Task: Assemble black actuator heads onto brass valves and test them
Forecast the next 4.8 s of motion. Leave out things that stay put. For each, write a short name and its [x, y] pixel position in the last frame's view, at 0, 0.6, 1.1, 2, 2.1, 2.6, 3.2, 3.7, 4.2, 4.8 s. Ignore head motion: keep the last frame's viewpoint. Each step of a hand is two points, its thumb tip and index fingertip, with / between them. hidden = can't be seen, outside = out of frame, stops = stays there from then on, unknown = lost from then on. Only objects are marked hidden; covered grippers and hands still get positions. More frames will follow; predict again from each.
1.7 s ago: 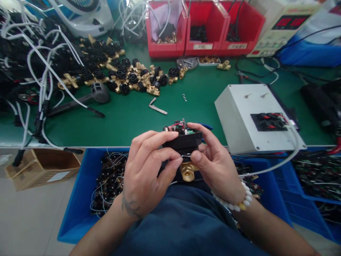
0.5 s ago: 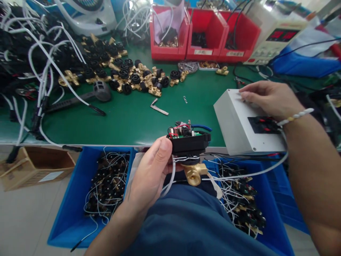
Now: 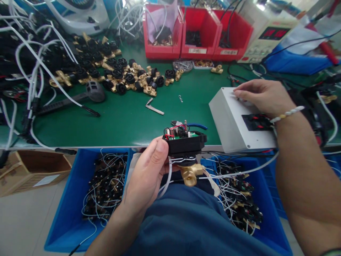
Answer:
assembled black actuator with brass valve: [185, 151] [184, 154] [183, 155] [182, 145] [180, 145] [179, 144] [169, 141] [170, 140] [171, 143] [172, 144]
left hand: [169, 136]/[179, 135] [188, 161]/[174, 135] [189, 161]/[175, 135] [169, 131]/[183, 131] [167, 131]/[181, 131] [163, 133]/[176, 127] [150, 133]/[171, 131] [150, 133]/[170, 126] [152, 133]/[172, 132] [155, 133]/[174, 132]
right hand: [232, 92]/[232, 91] [232, 93]/[232, 92] [228, 95]/[230, 94] [233, 88]/[234, 94] [233, 88]/[234, 95] [232, 86]/[234, 96] [242, 76]/[234, 96] [235, 83]/[232, 94] [234, 86]/[232, 95] [232, 90]/[231, 95]

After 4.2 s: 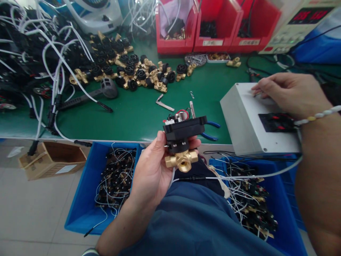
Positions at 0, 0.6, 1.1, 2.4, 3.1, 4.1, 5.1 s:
assembled black actuator with brass valve: [183, 139] [183, 140] [183, 141] [164, 150] [184, 149] [194, 149] [187, 146]
left hand: [163, 129]/[184, 128] [167, 129]/[186, 128] [164, 130]/[185, 128] [169, 141]/[185, 136] [156, 129]/[185, 131] [167, 133]/[180, 128] [172, 132]/[181, 131]
right hand: [254, 80]/[251, 91] [252, 85]/[250, 91] [252, 87]/[251, 91] [242, 90]/[250, 93] [250, 87]/[251, 89] stops

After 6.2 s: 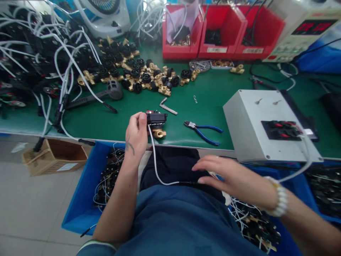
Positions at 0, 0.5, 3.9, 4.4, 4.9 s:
black actuator head with white cable: hidden hidden hidden [22, 25] [63, 58]
white test cable with black connector: [285, 178] [245, 184] hidden hidden [228, 176]
left hand: [145, 110]/[144, 114] [152, 135]/[156, 142] [51, 47]/[64, 58] outside unknown
right hand: [199, 180]/[193, 173] [187, 178]/[184, 174] [185, 163]/[187, 166] unknown

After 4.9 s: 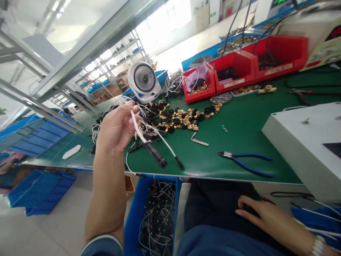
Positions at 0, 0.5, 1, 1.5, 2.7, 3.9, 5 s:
black actuator head with white cable: [140, 135] [191, 148] [192, 151] [195, 151] [194, 152] [184, 150] [209, 151]
white test cable with black connector: [320, 231] outside outside outside outside [325, 203] [325, 203]
left hand: [132, 102]/[133, 104] [198, 162]/[194, 166] [253, 207]/[252, 202] [245, 203]/[245, 197] [234, 200]/[229, 221] [182, 149]/[173, 144] [135, 149]/[144, 146]
right hand: [237, 207]/[237, 210] [252, 219]/[237, 192] [264, 207]/[256, 195] [293, 209]/[275, 195] [287, 217]/[267, 198] [328, 116]/[324, 99] [318, 176]/[300, 166]

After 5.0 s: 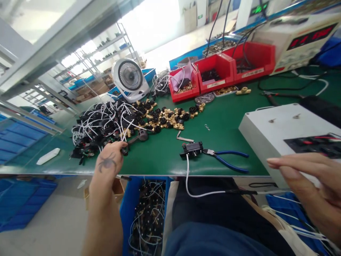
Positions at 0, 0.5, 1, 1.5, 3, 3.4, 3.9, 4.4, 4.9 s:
black actuator head with white cable: [192, 149] [192, 149] [192, 149] [192, 149] [199, 162] [194, 166] [200, 172] [200, 164] [210, 172]
brass valve with black collar: hidden hidden [177, 162] [221, 197] [214, 193] [213, 196] [214, 195] [214, 189] [232, 205]
left hand: [119, 150]/[129, 147] [162, 129]/[159, 126] [177, 165]/[179, 158] [219, 210]/[218, 188] [196, 165]/[193, 150] [185, 172]/[185, 143] [197, 179]/[192, 149] [220, 198]/[189, 154] [239, 213]/[209, 165]
right hand: [278, 168]/[265, 160] [223, 195]/[212, 196] [212, 200]/[196, 182] [226, 212]/[216, 183] [218, 196]/[207, 179] [219, 202]/[208, 180] [213, 202]/[208, 178] [217, 186]/[206, 173] [240, 157]/[210, 150]

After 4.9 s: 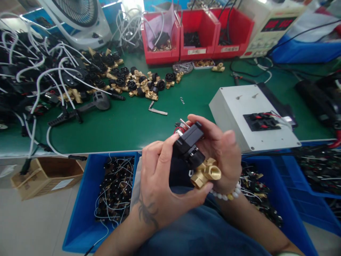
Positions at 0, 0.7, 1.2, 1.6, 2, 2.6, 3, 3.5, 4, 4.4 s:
black actuator head with white cable: [188, 140] [161, 132] [163, 132] [164, 137] [169, 139] [163, 133] [166, 131] [167, 130] stops
brass valve with black collar: [205, 171] [170, 147] [171, 147] [173, 155] [180, 163] [171, 147] [172, 144] stops
small metal retaining clip: [182, 100] [182, 100] [178, 114] [172, 135] [171, 147] [167, 138] [169, 135] stops
blue-handled cutting pliers: [194, 131] [194, 131] [194, 131] [194, 131] [194, 131] [194, 131] [213, 106] [260, 53] [263, 86] [216, 110]
left hand: [206, 176]/[188, 133] [172, 152]/[155, 129] [172, 150]/[156, 125] [177, 159]/[155, 129] [183, 166]/[161, 129] [173, 151]/[158, 124] [175, 148]/[161, 122] [175, 150]/[162, 122] stops
right hand: [222, 123]/[189, 118] [185, 100]/[186, 93] [175, 101]/[174, 101] [174, 125]/[173, 123] [178, 140]/[171, 140] [187, 131]/[189, 113] [208, 109]/[194, 117] [218, 102]/[208, 88] [218, 108]/[214, 90] [210, 114]/[205, 100]

